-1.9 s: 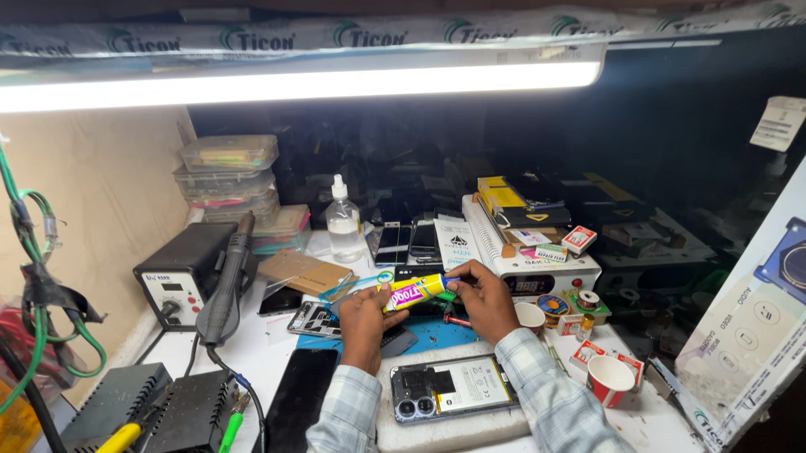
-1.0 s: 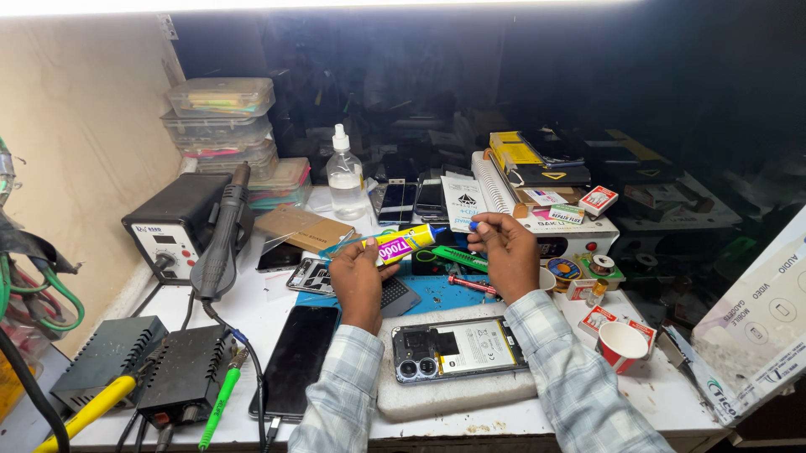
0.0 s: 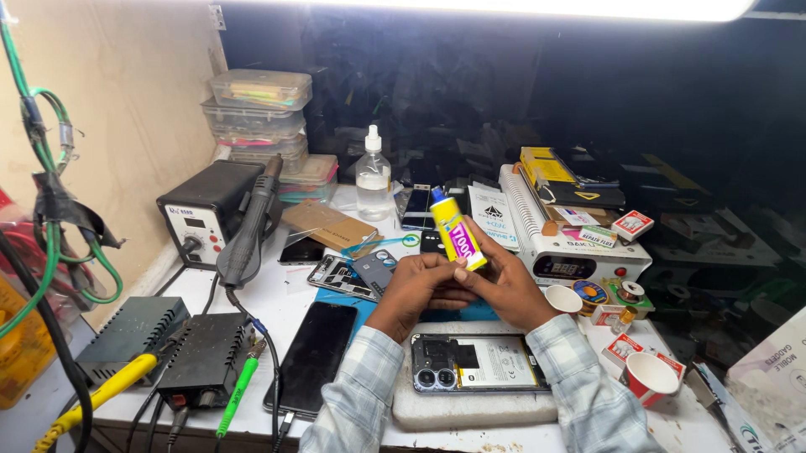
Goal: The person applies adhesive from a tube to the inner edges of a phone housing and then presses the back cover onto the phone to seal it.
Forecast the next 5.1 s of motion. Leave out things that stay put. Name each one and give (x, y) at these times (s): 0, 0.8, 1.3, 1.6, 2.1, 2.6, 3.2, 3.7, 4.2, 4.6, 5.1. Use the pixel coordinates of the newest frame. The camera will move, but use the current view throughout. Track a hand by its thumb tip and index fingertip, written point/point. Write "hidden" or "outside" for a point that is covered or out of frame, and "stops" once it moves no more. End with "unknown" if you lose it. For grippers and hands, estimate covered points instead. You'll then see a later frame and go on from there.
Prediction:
yellow T7000 adhesive tube: (458, 235) (495, 227) (461, 328) (494, 300) (469, 303) (451, 330) (446, 337) (446, 343) (434, 356) (431, 370) (448, 371)
left hand: (459, 260)/(464, 275) (453, 386)/(391, 290) (453, 408)/(388, 305) (453, 408)/(389, 306) (454, 406)/(388, 307) (452, 406)/(388, 307) (451, 406)/(388, 307) (450, 405)/(386, 307) (448, 408)/(387, 308) (444, 409)/(390, 311) (438, 408)/(389, 311)
right hand: (459, 272)/(466, 221) (514, 232)/(508, 221) (513, 325)/(484, 306) (517, 299)/(508, 296) (495, 295)/(481, 288) (490, 327)/(466, 311) (491, 334)/(463, 316) (492, 340)/(464, 324) (479, 344)/(448, 331) (475, 356)/(441, 345) (493, 361)/(460, 350)

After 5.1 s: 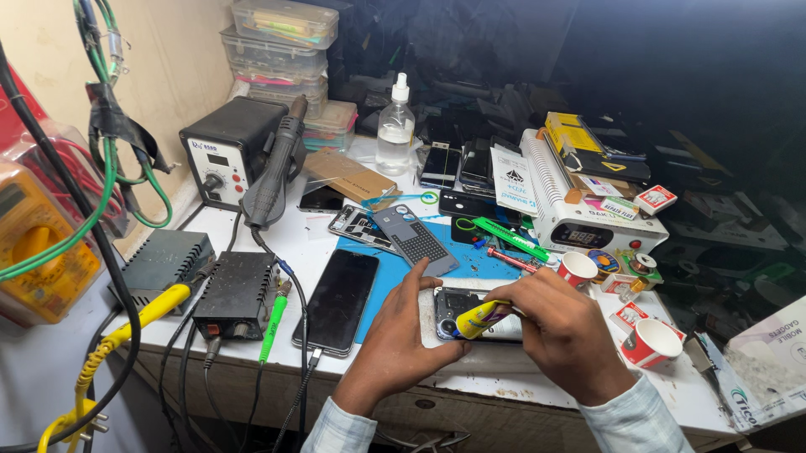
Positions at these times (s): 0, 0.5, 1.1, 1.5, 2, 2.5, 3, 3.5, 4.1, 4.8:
yellow T7000 adhesive tube: (481, 317) (494, 319) (518, 320) (537, 321) (561, 324) (586, 326) (616, 328) (612, 327) (605, 308) (591, 283)
left hand: (462, 352)/(418, 260) (442, 345)/(420, 261) (458, 347)/(422, 259) stops
right hand: (524, 312)/(496, 298) (534, 312)/(510, 297) (560, 316)/(533, 298) (586, 324)/(556, 299) (608, 324)/(583, 301) (640, 329)/(610, 305) (670, 332)/(640, 309) (667, 330)/(636, 307) (655, 309)/(627, 286) (637, 282)/(614, 258)

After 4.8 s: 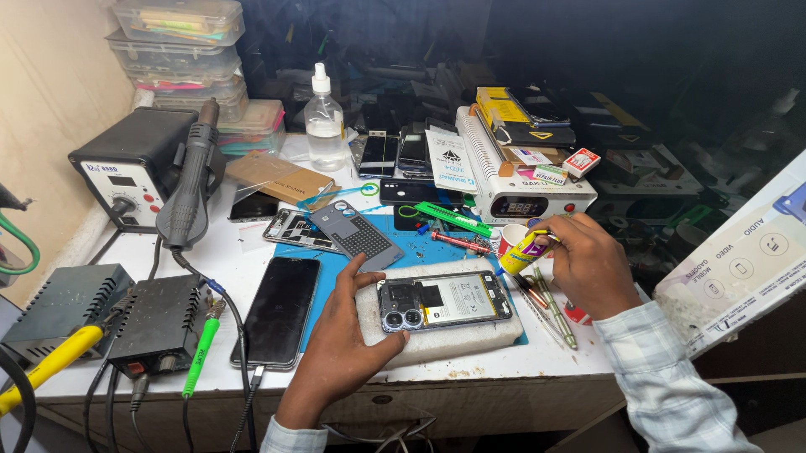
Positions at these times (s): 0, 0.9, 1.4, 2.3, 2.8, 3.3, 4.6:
yellow T7000 adhesive tube: (524, 253) (505, 246) (487, 248) (451, 249) (428, 250) (406, 250) (415, 250)
right hand: (565, 245)/(542, 225) (539, 236)/(520, 221) (525, 235)/(499, 220) (477, 236)/(463, 222) (452, 235)/(438, 224) (433, 233)/(413, 224) (445, 240)/(425, 228)

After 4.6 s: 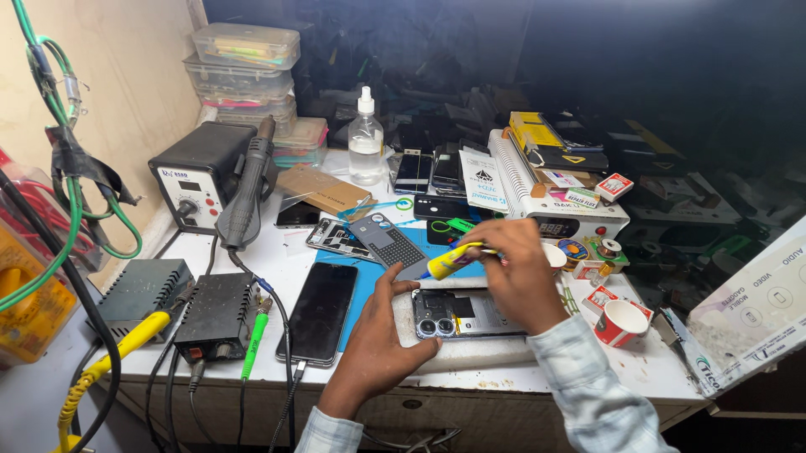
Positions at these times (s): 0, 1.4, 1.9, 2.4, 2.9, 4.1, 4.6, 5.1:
yellow T7000 adhesive tube: (455, 259) (396, 172) (413, 192) (418, 198) (428, 202) stops
small blue tube cap: (456, 241) (456, 241) (459, 225) (463, 209) (488, 180) (484, 188) stops
left hand: (436, 345)/(395, 264) (387, 178)/(392, 187) (400, 195)/(401, 196) (405, 199)/(405, 199) (414, 200)/(412, 201) stops
right hand: (483, 252)/(466, 239) (457, 228)/(450, 220) (453, 250)/(452, 241) (461, 212)/(462, 208) (498, 174)/(487, 185) (494, 181)/(486, 190) stops

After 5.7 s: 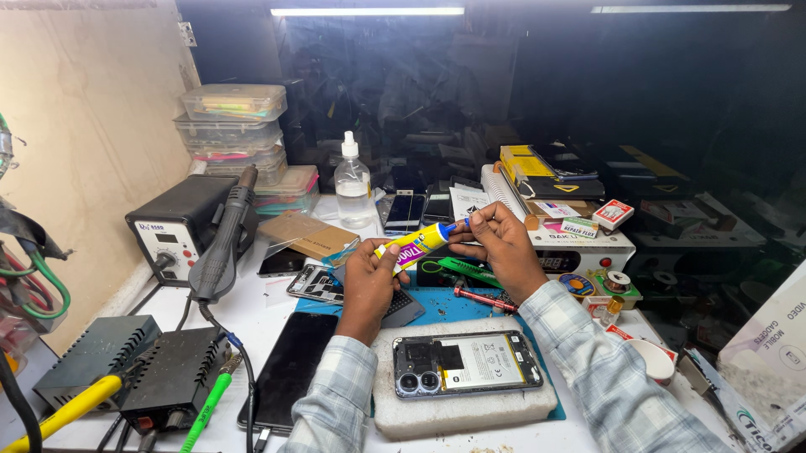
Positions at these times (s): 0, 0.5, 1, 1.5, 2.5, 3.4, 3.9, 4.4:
yellow T7000 adhesive tube: (414, 245) (413, 245) (415, 245) (414, 245) (426, 255) (424, 247) (433, 239) (418, 265)
small blue tube cap: (466, 223) (464, 224) (466, 222) (466, 222) (466, 249) (463, 239) (465, 243) (453, 274)
light blue phone back cover with grey inside: (401, 306) (401, 306) (401, 306) (401, 306) (401, 306) (401, 306) (401, 306) (385, 293)
left hand: (399, 244)/(400, 245) (396, 243)/(398, 244) (398, 243)/(399, 244) (399, 245)/(400, 244) (408, 251)/(409, 249) (405, 245)/(405, 243) (315, 228)/(344, 236) (381, 246)/(351, 245)
right hand: (475, 213)/(470, 225) (473, 216)/(468, 225) (475, 214)/(469, 224) (476, 213)/(469, 224) (465, 229)/(481, 271) (463, 230)/(476, 261) (470, 235)/(466, 262) (447, 262)/(451, 268)

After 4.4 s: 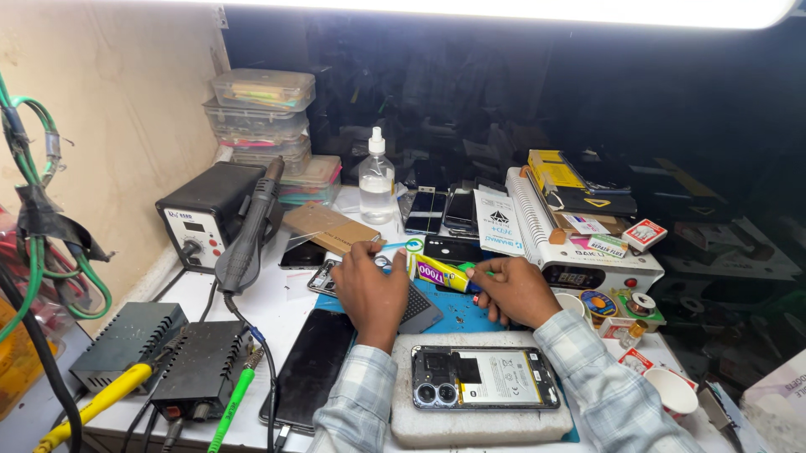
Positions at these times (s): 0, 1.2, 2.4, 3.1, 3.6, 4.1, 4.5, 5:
light blue phone back cover with grey inside: (405, 301) (432, 267) (575, 283) (493, 378) (488, 379) stops
left hand: (404, 254)/(375, 249) (401, 242)/(392, 231) (412, 328)/(409, 304) (455, 443)/(420, 338) (449, 432)/(422, 349) (446, 427)/(424, 353) (438, 422)/(425, 354) (433, 411)/(426, 358)
right hand: (470, 274)/(472, 279) (494, 246)/(446, 251) (611, 352)/(580, 274) (520, 432)/(491, 365) (515, 431)/(489, 372) (513, 429)/(483, 372) stops

